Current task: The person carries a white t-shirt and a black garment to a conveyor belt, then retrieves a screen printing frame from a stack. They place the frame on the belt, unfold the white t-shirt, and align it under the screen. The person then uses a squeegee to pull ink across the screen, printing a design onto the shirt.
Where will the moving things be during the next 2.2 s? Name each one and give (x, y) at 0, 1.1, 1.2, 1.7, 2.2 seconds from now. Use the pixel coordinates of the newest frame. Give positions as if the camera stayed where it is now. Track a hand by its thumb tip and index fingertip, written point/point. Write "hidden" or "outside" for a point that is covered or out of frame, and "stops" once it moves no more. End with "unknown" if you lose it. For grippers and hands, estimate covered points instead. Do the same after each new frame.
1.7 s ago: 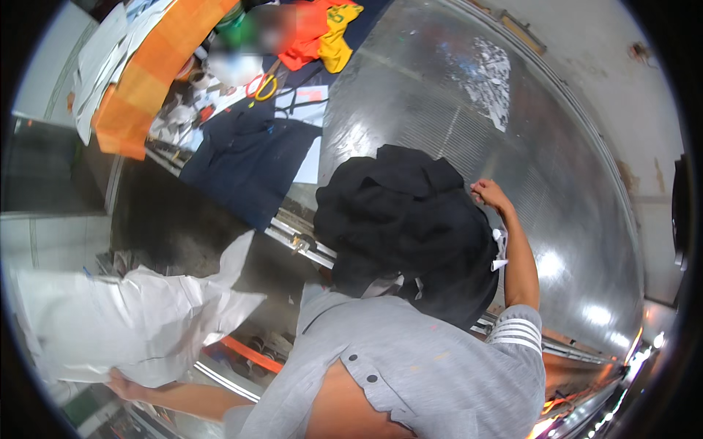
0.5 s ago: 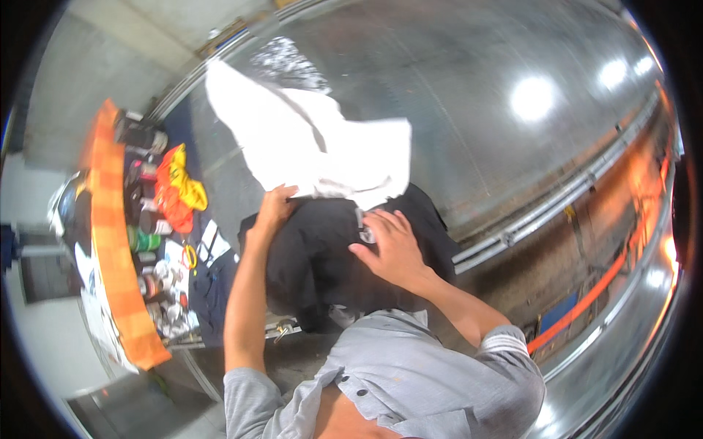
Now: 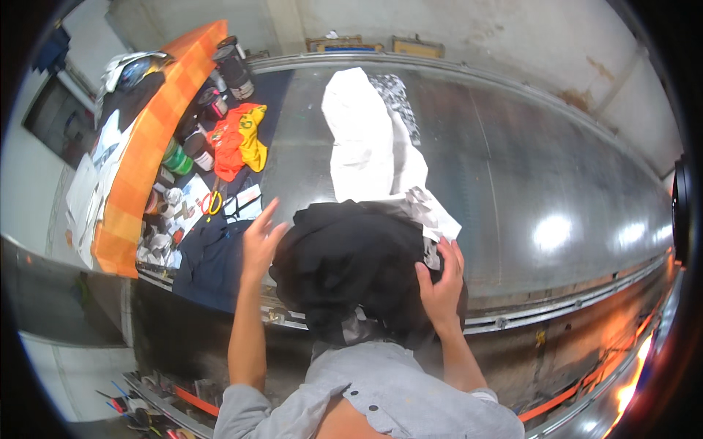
left hand: (285, 227)/(276, 203) (192, 355)/(191, 355) (186, 357)/(185, 355) (171, 350)/(175, 351) (145, 330)/(150, 329)
right hand: (421, 266)/(440, 247) (144, 344)/(144, 341) (130, 332)/(129, 330) (88, 328)/(93, 332) (114, 318)/(115, 316)

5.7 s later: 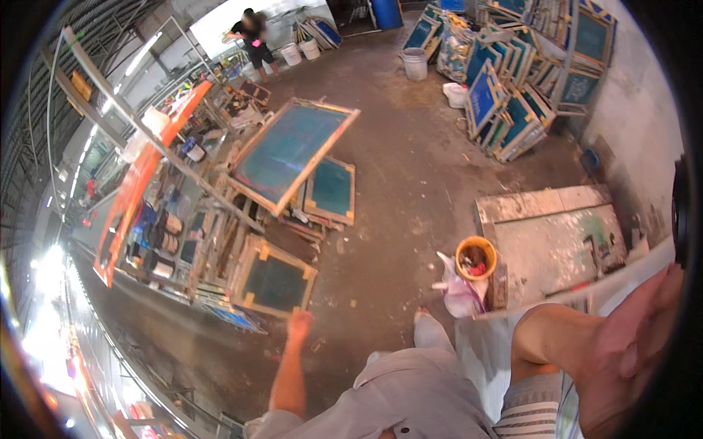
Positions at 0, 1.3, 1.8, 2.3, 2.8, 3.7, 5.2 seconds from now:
blue printing screen with red patch and white handle: hidden hidden hidden (305, 168) (305, 168) (307, 167) (305, 102)
small teal printing screen: (331, 189) (331, 189) (331, 189) (331, 189) (334, 191) (348, 192) (346, 188)
left hand: (309, 316)/(311, 315) (395, 105)/(394, 108) (362, 87)/(360, 92) (355, 116)/(355, 121) (336, 146)/(336, 154) (347, 150)/(338, 159) (334, 152)/(331, 160)
right hand: (632, 318)/(645, 310) (442, 107)/(443, 109) (390, 88)/(392, 90) (339, 117)/(339, 119) (327, 158)/(322, 163) (326, 162)/(322, 169) (312, 79)/(308, 84)

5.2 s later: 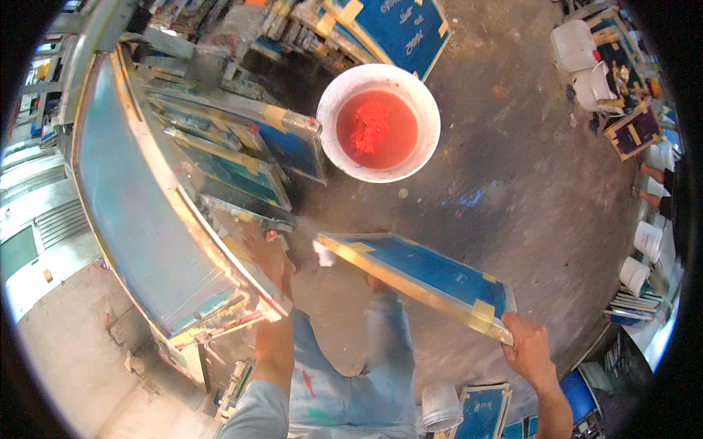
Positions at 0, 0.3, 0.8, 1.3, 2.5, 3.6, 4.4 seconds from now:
blue printing screen with red patch and white handle: (423, 277) (460, 304) (492, 379) (438, 366) (53, 258) (34, 206) (34, 201)
small teal printing screen: (244, 209) (254, 193) (254, 193) (254, 193) (254, 193) hidden hidden
crumpled white paper scrap: (324, 254) (366, 210) (372, 304) (278, 393) hidden hidden hidden
left hand: (279, 232)/(252, 221) (333, 274)/(319, 258) (369, 314)/(363, 310) (299, 414)/(307, 406) (95, 322)/(98, 308) (45, 245)/(48, 237) (44, 241)/(48, 233)
right hand: (505, 343)/(505, 319) (524, 374)/(529, 357) (559, 432)/(570, 415) (470, 380)/(487, 370) (50, 295)/(48, 279) (30, 176)/(34, 171) (34, 175)/(38, 167)

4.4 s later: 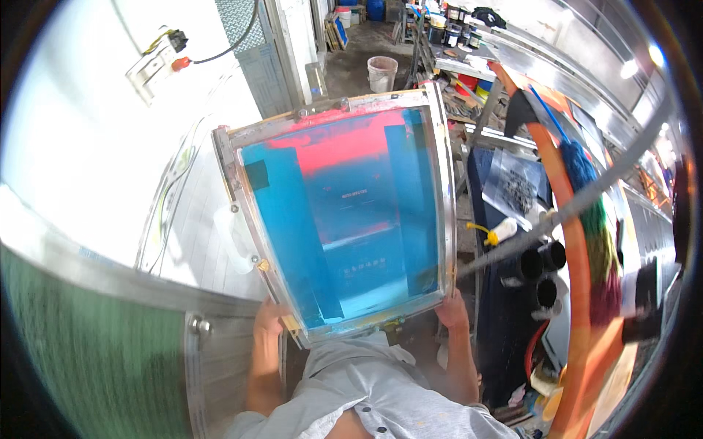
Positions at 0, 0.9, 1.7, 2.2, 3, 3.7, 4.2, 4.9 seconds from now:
blue printing screen with red patch and white handle: (346, 214) (387, 104) (316, 64) (320, 50) (349, 12) outside (432, 0) (477, 18)
left hand: (288, 309)/(290, 284) (288, 160)/(305, 136) (282, 89)/(285, 78) (310, 48)/(317, 47) (294, 33)/(298, 44) outside outside (459, 7)/(457, 9)
right hand: (441, 299)/(438, 284) (441, 235)/(444, 225) (346, 49)/(353, 26) (350, 68)/(349, 62) (354, 19)/(356, 19) (393, 6)/(398, 9) (418, 5)/(423, 8) (452, 26)/(457, 30)

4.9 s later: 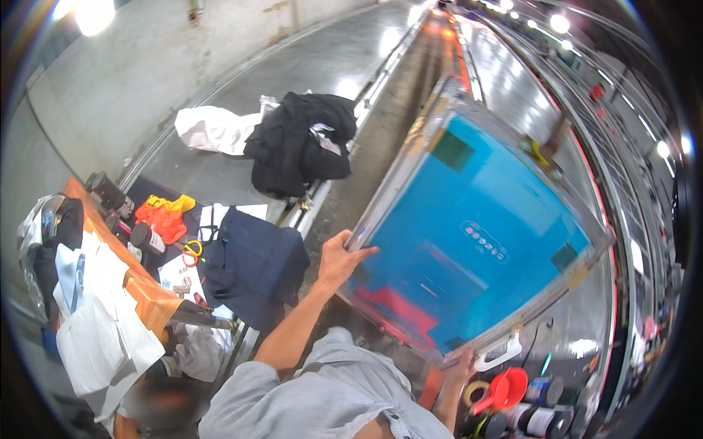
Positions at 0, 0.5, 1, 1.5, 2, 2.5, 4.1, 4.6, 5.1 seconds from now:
blue printing screen with red patch and white handle: (467, 236) (450, 137) (437, 114) (413, 98) (395, 80) (303, 88) (250, 87) stops
left hand: (376, 249)/(360, 245) (414, 134)/(407, 121) (420, 96)/(425, 89) (401, 77)/(399, 64) (364, 90)/(359, 90) (348, 99)/(341, 99) (387, 274)/(387, 277) (433, 305)/(429, 306) (393, 419)/(390, 415)
right hand: (464, 351)/(472, 341) (521, 253)/(530, 249) (470, 171)/(480, 163) (441, 123)/(452, 127) (431, 94)/(431, 98) (335, 91)/(334, 97) (215, 116)/(208, 123) outside (277, 434)/(279, 429)

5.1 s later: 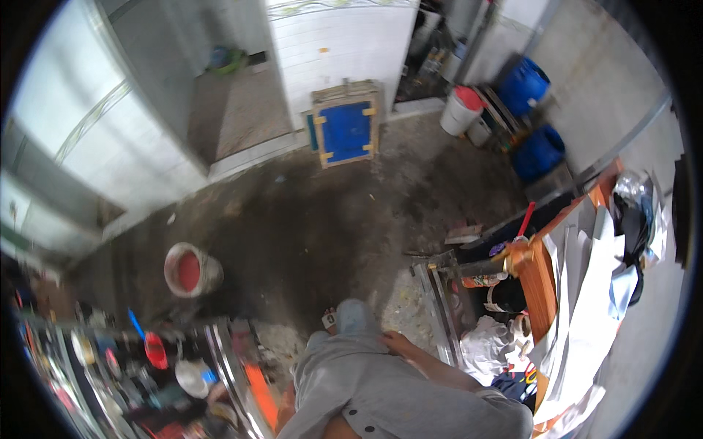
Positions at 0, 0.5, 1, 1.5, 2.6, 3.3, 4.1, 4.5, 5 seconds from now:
left hand: (292, 387)/(296, 386) (244, 239)/(246, 243) (314, 137)/(313, 143) (387, 101)/(384, 106) (511, 112)/(508, 115) (575, 180)/(572, 183) (600, 269)/(598, 269) (608, 309)/(608, 309) (615, 352)/(613, 354)
right hand: (378, 332)/(377, 331) (377, 269)/(373, 283) (391, 183)/(380, 199) (449, 146)/(434, 148) (531, 150)/(528, 157) (558, 193)/(554, 197) (593, 278)/(587, 279) (599, 328)/(595, 329) (609, 370)/(605, 371)

